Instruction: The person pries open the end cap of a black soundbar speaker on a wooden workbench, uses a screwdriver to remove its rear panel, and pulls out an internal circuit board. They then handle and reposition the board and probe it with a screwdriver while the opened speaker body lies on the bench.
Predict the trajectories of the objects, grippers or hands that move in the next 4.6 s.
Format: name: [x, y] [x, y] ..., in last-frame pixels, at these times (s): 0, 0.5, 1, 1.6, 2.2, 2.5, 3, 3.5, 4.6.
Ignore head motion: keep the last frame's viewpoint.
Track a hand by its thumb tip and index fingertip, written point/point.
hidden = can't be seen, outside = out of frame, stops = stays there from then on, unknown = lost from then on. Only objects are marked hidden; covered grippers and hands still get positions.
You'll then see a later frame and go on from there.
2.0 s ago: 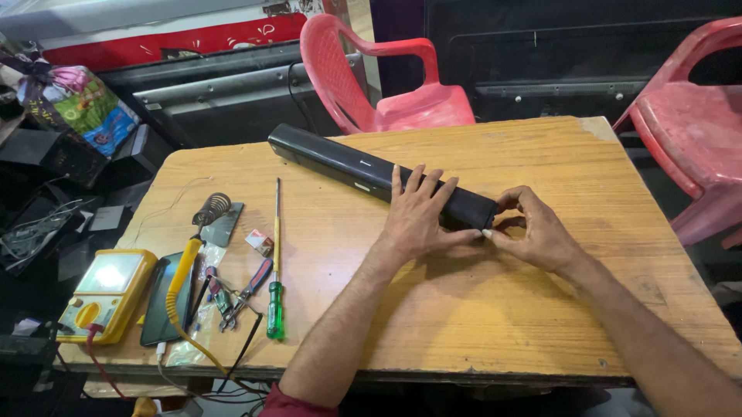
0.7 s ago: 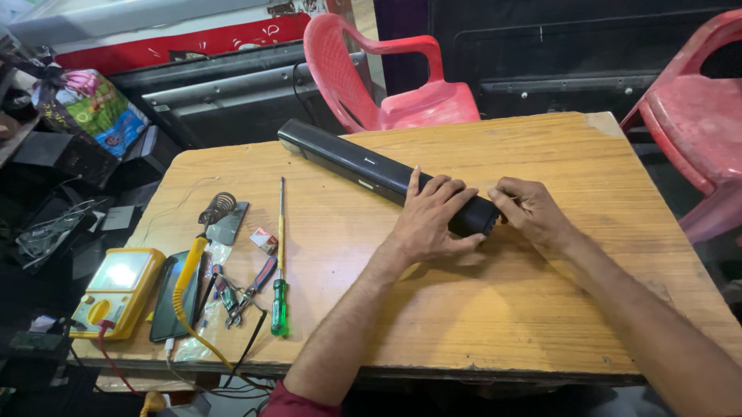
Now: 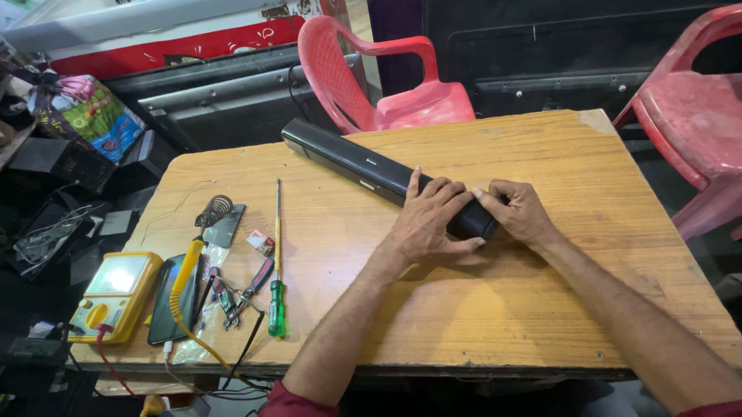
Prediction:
black soundbar speaker: [387, 176] [387, 175] [387, 174] [383, 178] [384, 178] [385, 176] [388, 178] [378, 192] [472, 216]
left hand: [480, 246]/[471, 192] [482, 247]/[473, 194] [482, 248]/[473, 194] [478, 244]/[473, 191] [475, 246]/[472, 192] [475, 247]/[474, 193] [470, 250]/[472, 196] [452, 286]/[457, 243] [373, 315]/[348, 265]
right hand: [478, 194]/[499, 211] [489, 198]/[498, 211] [489, 199]/[501, 212] [484, 236]/[494, 206] [480, 238]/[497, 209] [482, 237]/[499, 209] [484, 241]/[504, 218] [453, 278]/[480, 257] [424, 281]/[407, 228]

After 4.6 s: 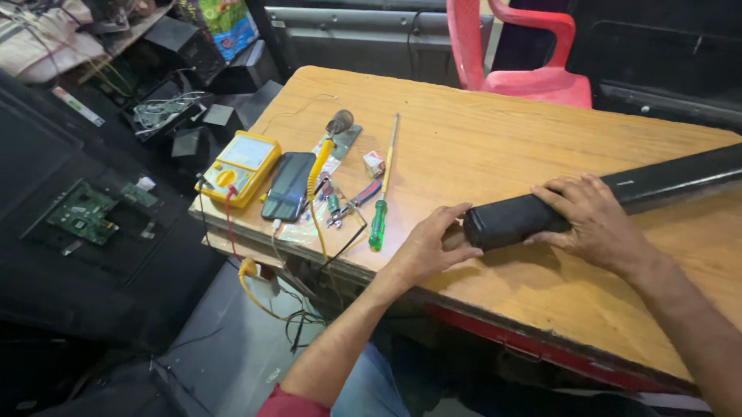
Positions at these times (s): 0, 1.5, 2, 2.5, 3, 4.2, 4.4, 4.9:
black soundbar speaker: [620, 195] [626, 186] [624, 186] [616, 178] [614, 174] [624, 197] [627, 199] [631, 201]
left hand: [479, 255]/[469, 204] [478, 233]/[469, 196] [480, 245]/[469, 193] [474, 235]/[465, 185] [471, 230]/[464, 181] [482, 255]/[474, 206] stops
right hand: [533, 243]/[535, 190] [528, 229]/[528, 183] [529, 226]/[530, 180] [513, 232]/[515, 169] [507, 224]/[507, 177] [522, 256]/[529, 194] [522, 256]/[522, 197] [521, 258]/[524, 204]

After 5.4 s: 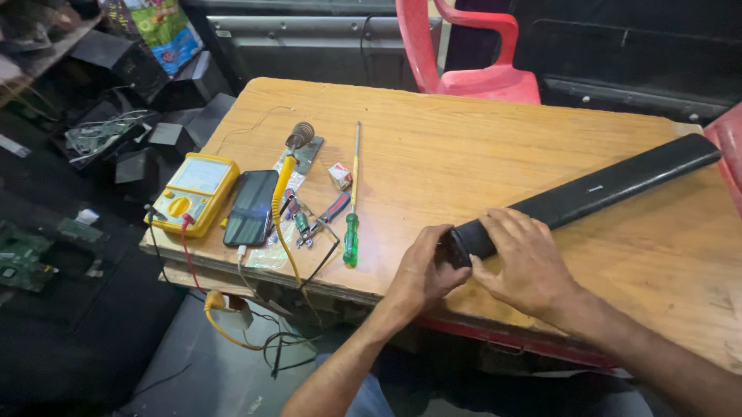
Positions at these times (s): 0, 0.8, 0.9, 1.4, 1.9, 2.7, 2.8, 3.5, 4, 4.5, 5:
black soundbar speaker: [588, 196] [580, 198] [581, 198] [577, 197] [579, 198] [600, 198] [601, 201] [624, 204] [624, 204] [593, 192] [543, 182]
long yellow-sleeved screwdriver shaft: [356, 168] [356, 168] [356, 168] [356, 168] [356, 168] [357, 172] [359, 171] [548, 159] outside [609, 211] [572, 206]
green screwdriver handle: [351, 240] [351, 240] [351, 240] [351, 240] [351, 240] [359, 245] [365, 243] [470, 276] [511, 255] [521, 227] [550, 245]
left hand: [468, 270]/[450, 224] [470, 270]/[453, 229] [470, 268]/[456, 229] [472, 272]/[455, 230] [474, 272]/[455, 224] [545, 303]/[510, 259] [556, 311]/[515, 258] [485, 279]/[473, 248] [512, 264]/[505, 249] [535, 237]/[534, 223] [559, 260]/[564, 237]
right hand: [475, 264]/[486, 215] [466, 257]/[470, 230] [464, 260]/[464, 231] [471, 261]/[466, 222] [454, 216]/[457, 202] [352, 207]/[355, 204] [355, 200]/[364, 201] [487, 243]/[495, 226] [621, 264]/[617, 245] [573, 187]/[586, 194] [537, 176]/[528, 184]

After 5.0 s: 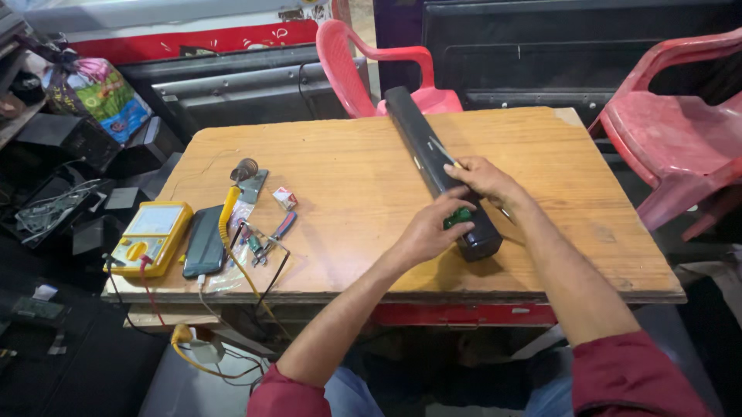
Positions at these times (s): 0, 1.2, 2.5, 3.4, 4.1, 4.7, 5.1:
black soundbar speaker: [441, 167] [422, 175] [424, 175] [423, 179] [430, 187] [442, 199] [442, 200]
long yellow-sleeved screwdriver shaft: [475, 184] [643, 226] [606, 289] [579, 287] [629, 263] [626, 273] [575, 282]
green screwdriver handle: [458, 217] [481, 203] [482, 204] [496, 203] [486, 184] [513, 182] [510, 183]
left hand: [469, 228]/[470, 208] [481, 235]/[493, 200] [484, 231]/[494, 201] [498, 225]/[499, 197] [488, 210]/[482, 185] [517, 210]/[498, 186] [516, 214]/[499, 185]
right hand: [438, 164]/[436, 173] [568, 235]/[577, 235] [551, 260]/[555, 254] [548, 257]/[551, 252] [593, 247]/[597, 246] [566, 239]/[573, 242] [543, 239]/[546, 243]

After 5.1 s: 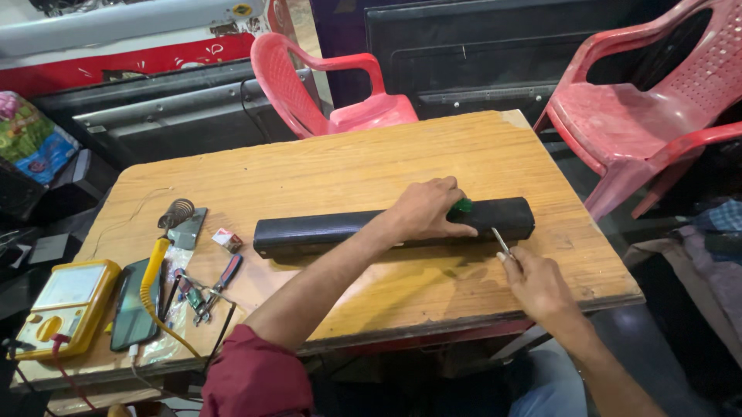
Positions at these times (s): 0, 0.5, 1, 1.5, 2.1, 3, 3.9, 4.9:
long black speaker grille: hidden hidden hidden hidden [388, 218] [388, 219] [392, 222] [367, 165]
long yellow-sleeved screwdriver shaft: [539, 301] [535, 291] [529, 302] [562, 212] [534, 204] [524, 209] [531, 207] [490, 150]
green screwdriver handle: [461, 206] [439, 206] [440, 209] [377, 186] [364, 203] stops
left hand: [472, 235]/[453, 205] [450, 234]/[431, 206] [448, 235]/[434, 206] [387, 186]/[372, 188] [430, 242]/[417, 208] [433, 237]/[417, 212] [405, 248]/[394, 209] [323, 189]/[316, 158]
right hand: [503, 256]/[507, 258] [501, 254]/[490, 252] [496, 263]/[493, 261] [499, 236]/[507, 191] [487, 239]/[484, 195] [483, 241]/[479, 196] [483, 242]/[479, 200] [449, 180]/[449, 147]

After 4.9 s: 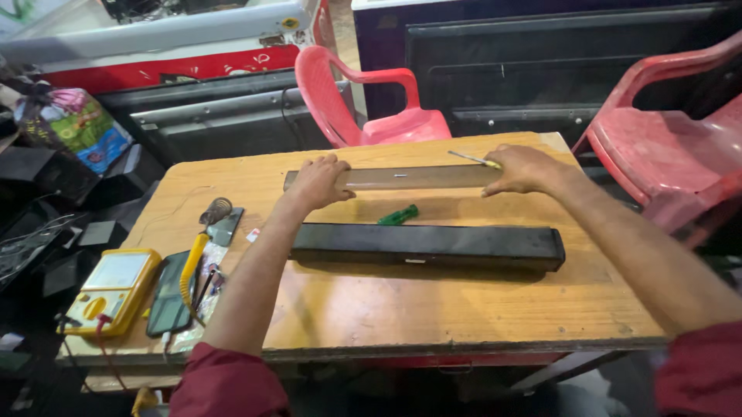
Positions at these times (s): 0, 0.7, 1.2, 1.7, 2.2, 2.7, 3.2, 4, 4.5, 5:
black soundbar speaker: [420, 247] [420, 247] [420, 247] [420, 247] [420, 247] [420, 247] [415, 245] [414, 261] stops
long black speaker grille: [400, 178] [402, 196] stops
thin translucent mesh strip: [417, 239] [417, 239] [418, 238] [427, 204] [392, 159] [349, 205] [336, 216] stops
long yellow-sleeved screwdriver shaft: [527, 173] [555, 207] [556, 224] [538, 145] [513, 121] [496, 173] [599, 260] [590, 296] stops
left hand: [356, 199]/[351, 168] [367, 199]/[359, 175] [385, 229]/[388, 206] [415, 233]/[417, 212] [315, 168]/[323, 167] [304, 175]/[303, 171] [453, 256]/[442, 198] [461, 289]/[481, 244] stops
right hand: [482, 199]/[485, 166] [502, 219]/[506, 211] [513, 237]/[514, 227] [480, 167]/[483, 161] [469, 135]/[466, 132] [457, 178]/[460, 172] [558, 256]/[557, 230] [559, 289]/[550, 256] stops

